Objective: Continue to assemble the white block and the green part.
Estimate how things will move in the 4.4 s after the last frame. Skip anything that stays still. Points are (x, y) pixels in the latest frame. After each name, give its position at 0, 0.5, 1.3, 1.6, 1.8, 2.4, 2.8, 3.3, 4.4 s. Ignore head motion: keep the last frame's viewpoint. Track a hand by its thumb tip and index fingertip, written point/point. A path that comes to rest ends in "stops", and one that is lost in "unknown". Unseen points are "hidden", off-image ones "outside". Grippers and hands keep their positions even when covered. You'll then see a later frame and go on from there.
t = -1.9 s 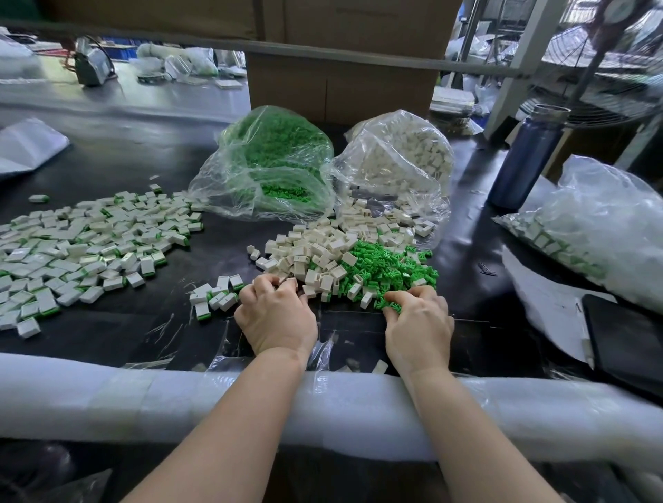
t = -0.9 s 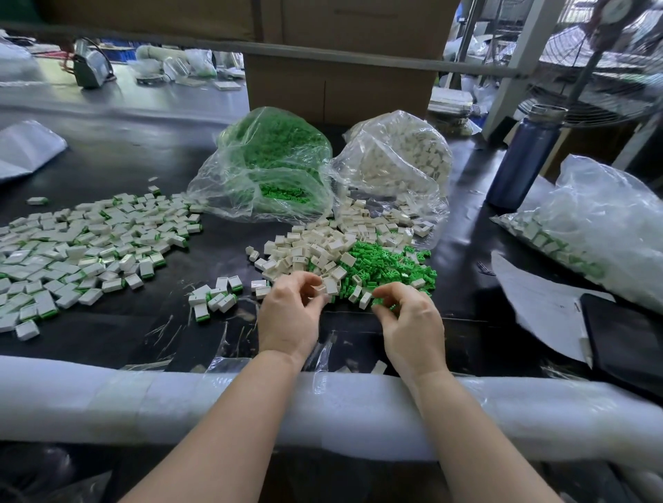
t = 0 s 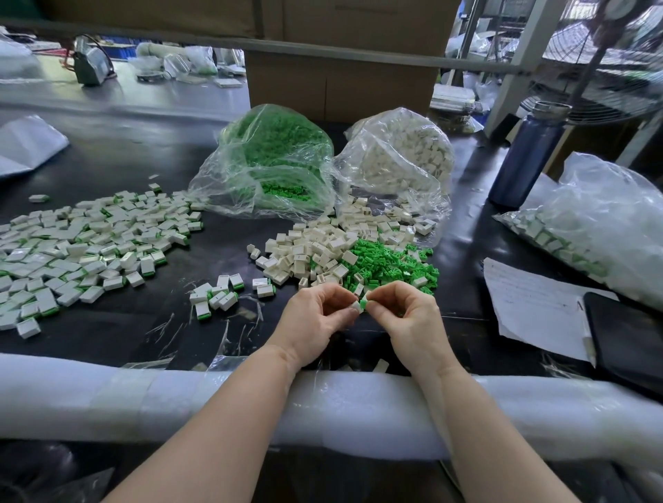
white block: (355, 307) (357, 312) (359, 327) (356, 315) (355, 308) stops
left hand: (359, 310)/(361, 303) (360, 311)/(364, 306) (362, 321)/(368, 319) (365, 315)/(368, 304) (363, 312)/(365, 298) (359, 307)/(366, 312) (362, 307)/(367, 294) (359, 304)/(365, 305) (362, 305)/(369, 304)
right hand: (363, 304)/(366, 303) (360, 311)/(362, 312) (359, 323)/(367, 316) (361, 310)/(365, 307) (366, 302)/(364, 302) (362, 306)/(364, 315) (367, 301)/(367, 300) (366, 299)/(366, 304) (365, 300)/(365, 306)

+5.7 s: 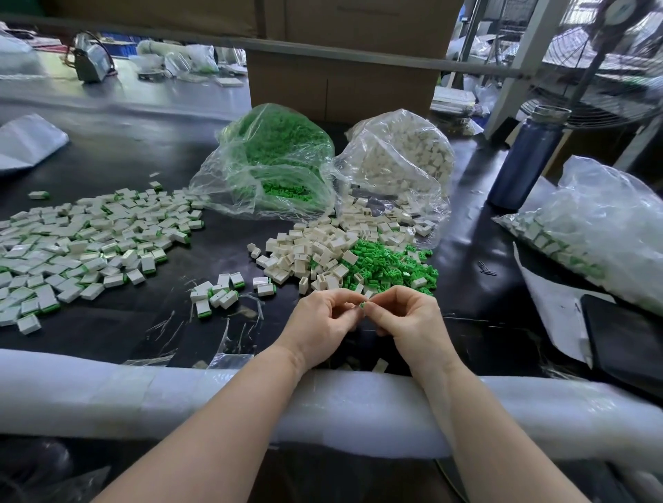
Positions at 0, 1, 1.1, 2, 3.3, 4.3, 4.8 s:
left hand: (362, 306)/(375, 302) (364, 318)/(377, 313) (366, 319)/(378, 314) (367, 321)/(378, 315) (362, 304)/(362, 303) (280, 282)/(275, 267) (284, 289)/(267, 271)
right hand: (361, 305)/(366, 309) (357, 306)/(350, 315) (356, 308)/(350, 317) (357, 310)/(352, 320) (362, 301)/(364, 304) (384, 291)/(385, 299) (411, 296)/(404, 294)

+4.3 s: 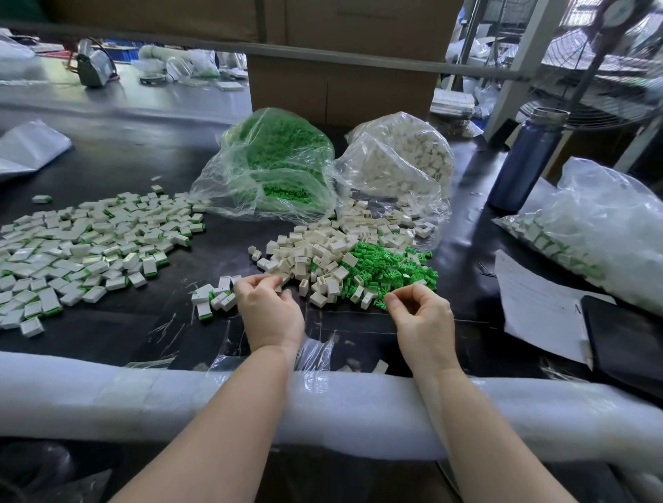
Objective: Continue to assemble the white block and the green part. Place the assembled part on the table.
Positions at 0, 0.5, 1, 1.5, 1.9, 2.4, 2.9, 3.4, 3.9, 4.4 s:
white block: hidden hidden hidden hidden (356, 309) (359, 311) (358, 312) (359, 320) (360, 325) (362, 325)
small green part: hidden hidden hidden hidden (373, 301) (366, 310) (364, 310) (365, 319) (365, 325) (367, 325)
left hand: (280, 284)/(276, 269) (284, 291)/(268, 273) (304, 288)/(305, 273) (348, 295)/(341, 289) (363, 317)/(366, 303) (365, 312)/(367, 306) (361, 311)/(364, 303) (359, 316)/(367, 314) (362, 321)/(368, 320) (365, 321)/(370, 321)
right hand: (384, 293)/(385, 301) (411, 297)/(405, 296) (393, 304)/(392, 300) (394, 302)/(394, 303) (375, 302)/(373, 299) (365, 307)/(366, 303) (364, 310)/(366, 308) (365, 320)/(369, 311) (365, 327)/(371, 321) (366, 324)/(375, 318)

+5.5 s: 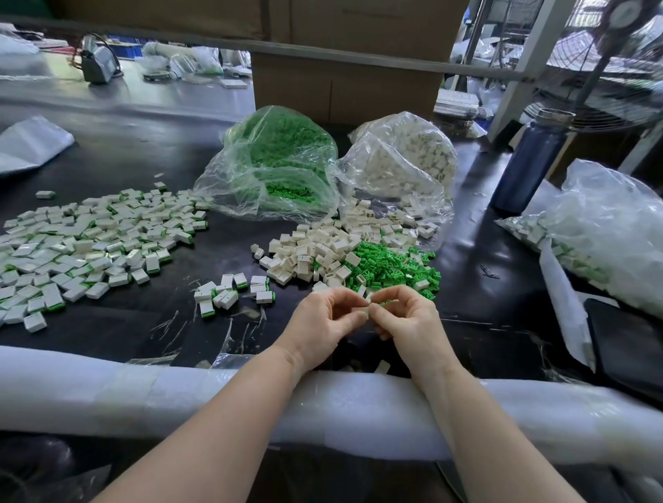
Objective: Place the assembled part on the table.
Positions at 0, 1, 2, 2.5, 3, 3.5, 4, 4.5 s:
left hand: (365, 314)/(369, 304) (364, 308)/(370, 303) (363, 316)/(365, 324) (366, 312)/(371, 318) (362, 310)/(373, 308) (369, 317)/(377, 312) (371, 320)/(377, 318) (368, 322)/(376, 320)
right hand: (367, 306)/(368, 307) (368, 305)/(367, 306) (366, 314)/(367, 322) (365, 310)/(367, 316) (365, 299)/(365, 300) (359, 304)/(355, 322) stops

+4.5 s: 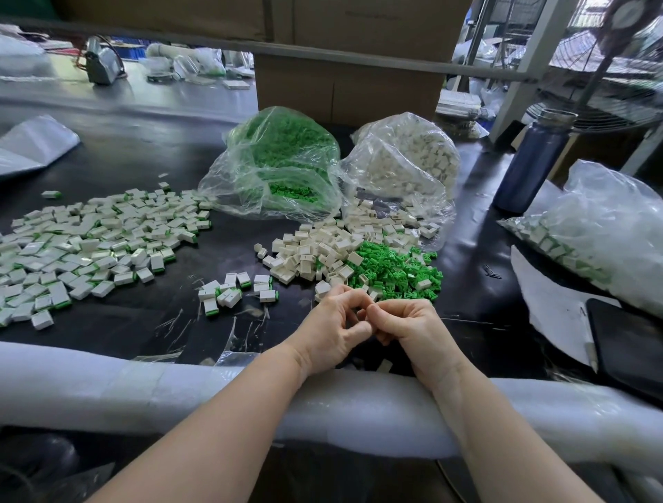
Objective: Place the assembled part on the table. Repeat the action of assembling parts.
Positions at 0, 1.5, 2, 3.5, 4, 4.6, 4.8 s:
white block: hidden hidden (363, 307) hidden hidden (273, 289) (273, 289)
small green part: hidden hidden (366, 304) hidden hidden (282, 287) (282, 287)
white block: hidden hidden hidden hidden (324, 291) (356, 301) (361, 304)
left hand: (370, 320)/(378, 319) (371, 323)/(379, 319) (367, 305)/(371, 302) (296, 299)/(292, 288) (324, 286)/(317, 277) (353, 298)/(358, 289) (359, 304)/(364, 289)
right hand: (360, 309)/(357, 321) (363, 309)/(357, 322) (372, 299)/(368, 296) (406, 299)/(401, 299) (388, 303)/(386, 303) (386, 305)/(388, 303) (389, 302)/(379, 289)

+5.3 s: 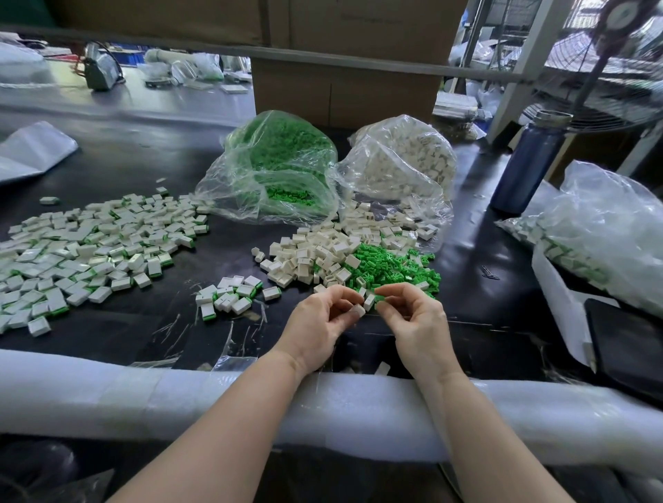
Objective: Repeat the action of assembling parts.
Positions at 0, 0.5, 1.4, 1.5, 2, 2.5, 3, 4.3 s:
white block: (357, 310) (355, 308) (358, 309) (359, 310) (359, 324) (358, 310) (358, 311) (361, 318)
small green part: (379, 299) (370, 307) (364, 309) (365, 310) (365, 310) (365, 309) (365, 309) (366, 315)
left hand: (362, 309)/(367, 303) (359, 309)/(364, 299) (358, 306)/(360, 302) (358, 306)/(362, 303) (356, 316)/(368, 318) (361, 316)/(366, 304) (357, 305)/(361, 317) (362, 315)/(367, 321)
right hand: (375, 302)/(374, 296) (372, 303)/(375, 302) (363, 309)/(365, 309) (363, 310)/(365, 310) (363, 323)/(368, 313) (367, 309)/(369, 308) (367, 310)/(365, 317) (366, 313)/(365, 321)

